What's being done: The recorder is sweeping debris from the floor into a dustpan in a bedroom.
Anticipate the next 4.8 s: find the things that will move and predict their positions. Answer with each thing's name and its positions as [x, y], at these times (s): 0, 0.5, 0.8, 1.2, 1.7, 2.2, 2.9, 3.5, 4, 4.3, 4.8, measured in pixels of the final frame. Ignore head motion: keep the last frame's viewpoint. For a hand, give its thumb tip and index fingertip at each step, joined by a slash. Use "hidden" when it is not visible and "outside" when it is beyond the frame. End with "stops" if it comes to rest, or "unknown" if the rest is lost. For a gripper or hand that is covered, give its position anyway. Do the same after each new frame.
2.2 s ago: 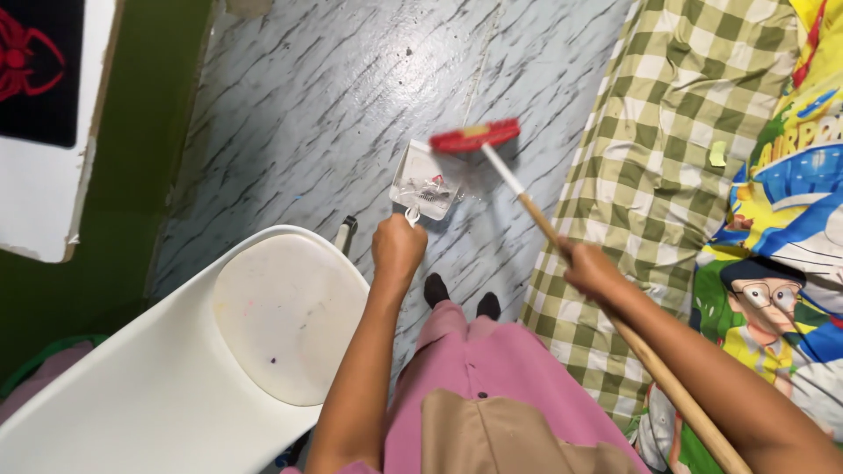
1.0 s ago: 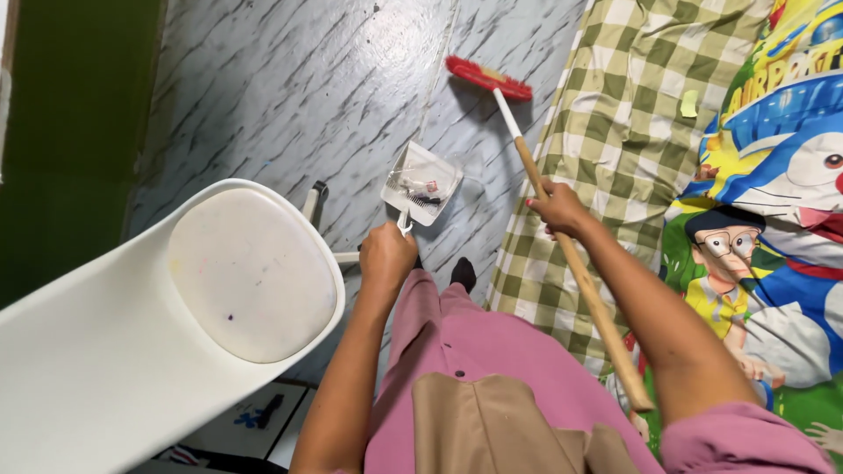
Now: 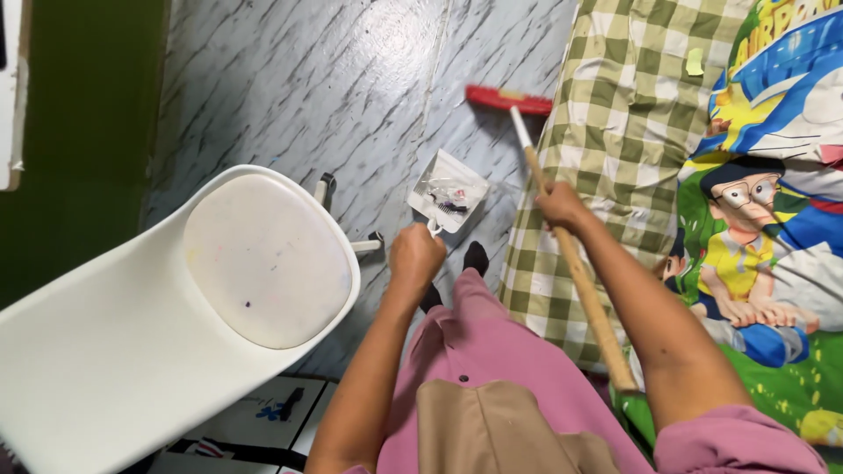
red broom with wooden handle: [536, 171] [507, 239] [532, 193] [519, 174] [520, 257] [481, 211] [517, 261] [499, 296] [481, 293] [451, 326] [396, 413]
white long-handled dustpan: [447, 195] [431, 226] [410, 243] [427, 276] [438, 323] [420, 365] [412, 429] [415, 465] outside outside outside
left hand: [435, 236]/[427, 240] [425, 247]/[421, 250] [405, 287]/[398, 291] [422, 327]/[417, 330] [438, 363]/[433, 363] [429, 420]/[425, 422] [429, 468]/[428, 466] outside outside outside outside
right hand: [536, 196]/[534, 191] [522, 268]/[514, 255] [539, 246]/[535, 220] [523, 224]/[523, 225] [550, 318]/[541, 306] [489, 291]/[495, 290] [533, 372]/[524, 352] [520, 412]/[513, 398] [507, 428]/[492, 401] [462, 446]/[468, 435] outside

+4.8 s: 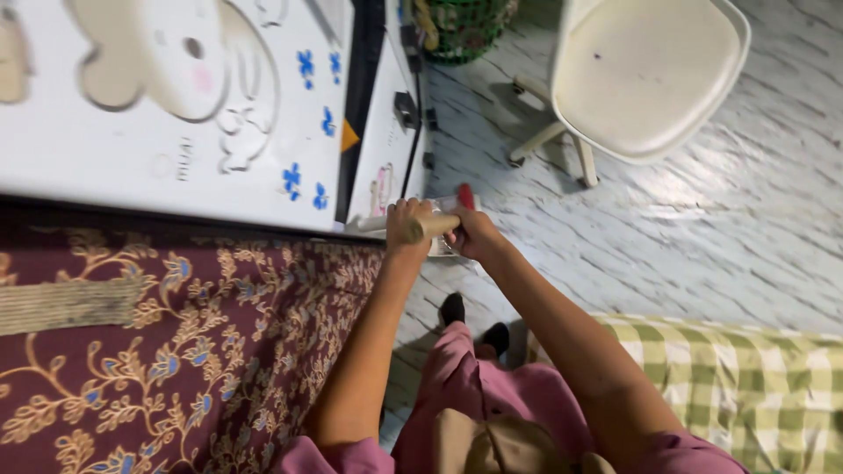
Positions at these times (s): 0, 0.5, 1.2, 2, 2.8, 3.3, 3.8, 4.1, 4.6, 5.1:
red broom with wooden handle: [441, 224] [407, 230] [735, 23] stops
white long-handled dustpan: [441, 245] [436, 212] [453, 242] hidden hidden hidden hidden hidden [453, 218] [453, 218]
white swivel chair: [626, 76] [626, 76] [626, 76] outside [715, 11] outside outside outside outside outside
left hand: [427, 220]/[426, 211] [410, 238]/[411, 218] [431, 197]/[428, 176] outside outside outside outside outside outside outside
right hand: [450, 209]/[449, 219] [425, 206]/[424, 225] [433, 170]/[433, 176] outside [673, 36]/outside outside outside outside outside outside

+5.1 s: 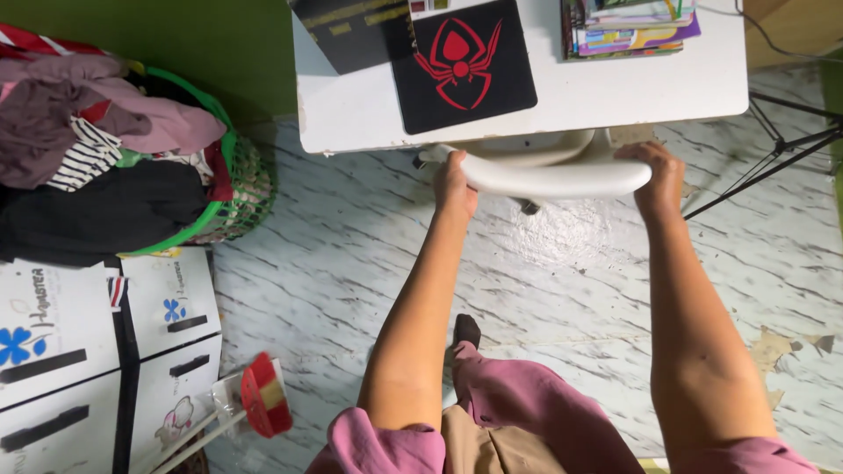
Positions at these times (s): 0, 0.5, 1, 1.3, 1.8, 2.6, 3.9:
red broom with wooden handle: [244, 415] [244, 415] [244, 415] [244, 415] [244, 415] outside [318, 387]
white long-handled dustpan: [229, 402] [229, 402] [229, 402] [229, 402] [229, 402] [229, 402] [298, 334]
white swivel chair: [543, 171] [540, 163] [455, 178] stops
left hand: [461, 149]/[463, 145] [454, 169]/[458, 163] [331, 294]/[325, 274] [226, 389]/[220, 377] outside outside [118, 455]/[111, 447]
right hand: [627, 148]/[617, 149] [559, 208]/[586, 197] [406, 285]/[417, 264] [291, 357]/[285, 342] outside/[141, 472] outside [266, 370]/[280, 352]

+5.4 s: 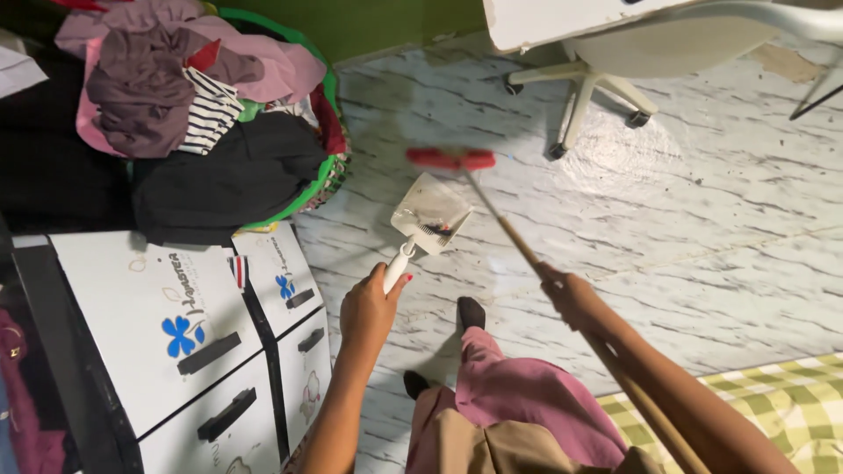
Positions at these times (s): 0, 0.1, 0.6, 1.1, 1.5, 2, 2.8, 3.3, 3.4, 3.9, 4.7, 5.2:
red broom with wooden handle: [529, 255] [546, 243] [520, 294] [502, 231] [476, 158] [461, 146] [459, 128] [468, 167] [472, 149] [442, 172] [472, 323] [424, 389]
white long-handled dustpan: [428, 217] [434, 224] [440, 231] [437, 236] [434, 236] [438, 162] [407, 155] [411, 155] [412, 153] [399, 154] [405, 257] [406, 258]
left hand: [409, 275]/[386, 281] [412, 286]/[390, 278] [419, 298]/[399, 297] [409, 309]/[390, 315] [396, 294]/[378, 299] [421, 237]/[405, 228] [396, 174]/[379, 178] [387, 165]/[372, 175] [385, 164]/[371, 176] [387, 163]/[371, 193] [358, 344]/[351, 352] [358, 362]/[352, 366]
right hand: [547, 286]/[539, 268] [558, 270]/[550, 259] [530, 314]/[527, 308] [507, 243]/[508, 227] [479, 165]/[483, 157] [470, 165]/[472, 151] [467, 145]/[469, 142] [495, 183]/[490, 172] [497, 164]/[492, 152] [458, 186]/[461, 187] [501, 314]/[502, 305] [451, 371]/[452, 378]

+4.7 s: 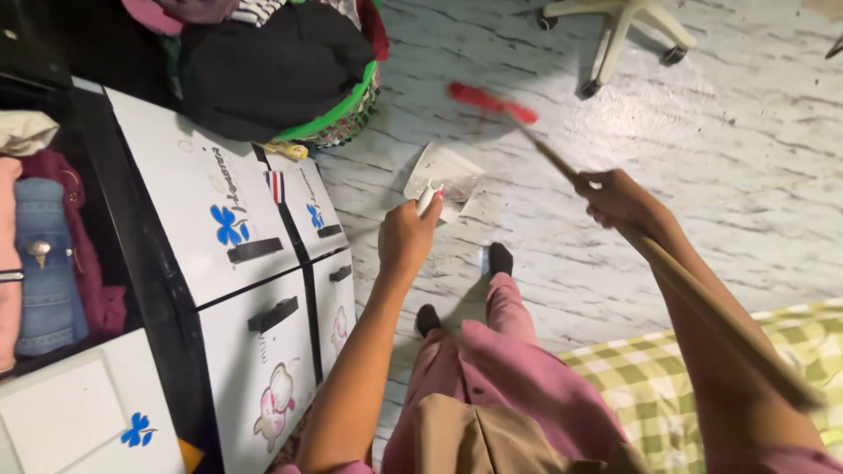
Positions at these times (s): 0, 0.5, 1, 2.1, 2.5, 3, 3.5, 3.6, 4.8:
red broom with wooden handle: [564, 169] [506, 246] [573, 234] [630, 376] [609, 362] [548, 417] [482, 316] [479, 333] outside
white long-handled dustpan: [441, 184] [428, 214] [426, 261] [477, 375] [493, 392] [450, 410] [413, 405] [408, 411] outside
left hand: [440, 197]/[425, 217] [436, 222]/[422, 238] [424, 285]/[409, 298] [457, 404]/[436, 408] [468, 431]/[449, 431] [444, 449]/[426, 451] [406, 451]/[394, 462] [405, 453]/[394, 461] outside
right hand: [577, 186]/[573, 184] [514, 261]/[513, 270] [577, 253]/[577, 256] [642, 411]/[635, 386] [599, 384]/[602, 387] [565, 448]/[561, 421] [485, 337]/[485, 336] [488, 360]/[487, 358] outside

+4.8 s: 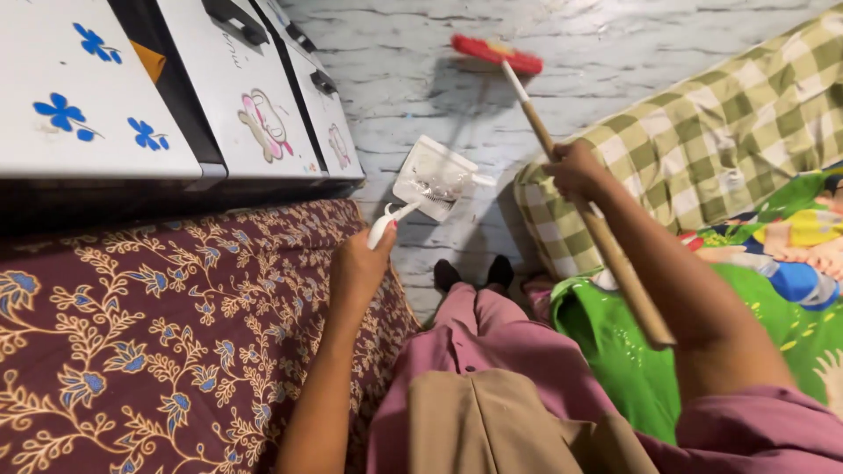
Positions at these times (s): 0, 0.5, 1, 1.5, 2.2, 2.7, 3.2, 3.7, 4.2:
red broom with wooden handle: [543, 136] [508, 219] [452, 149] [470, 203] [460, 236] [515, 227] [621, 144] [650, 106] [658, 87]
white long-handled dustpan: [432, 182] [415, 204] [372, 221] [358, 233] [367, 226] [431, 181] [540, 84] [608, 16] outside
left hand: [396, 224]/[386, 245] [396, 249]/[388, 261] [356, 283]/[353, 297] [350, 288]/[349, 304] [356, 279]/[358, 292] [402, 231]/[391, 245] [477, 110]/[453, 131] [541, 24]/[505, 47] outside
right hand: [543, 169]/[546, 170] [538, 234]/[526, 225] [464, 173]/[471, 178] [491, 215]/[487, 211] [480, 254]/[476, 250] [537, 253]/[529, 232] [626, 175]/[621, 163] [643, 122]/[630, 132] [663, 109]/[650, 105]

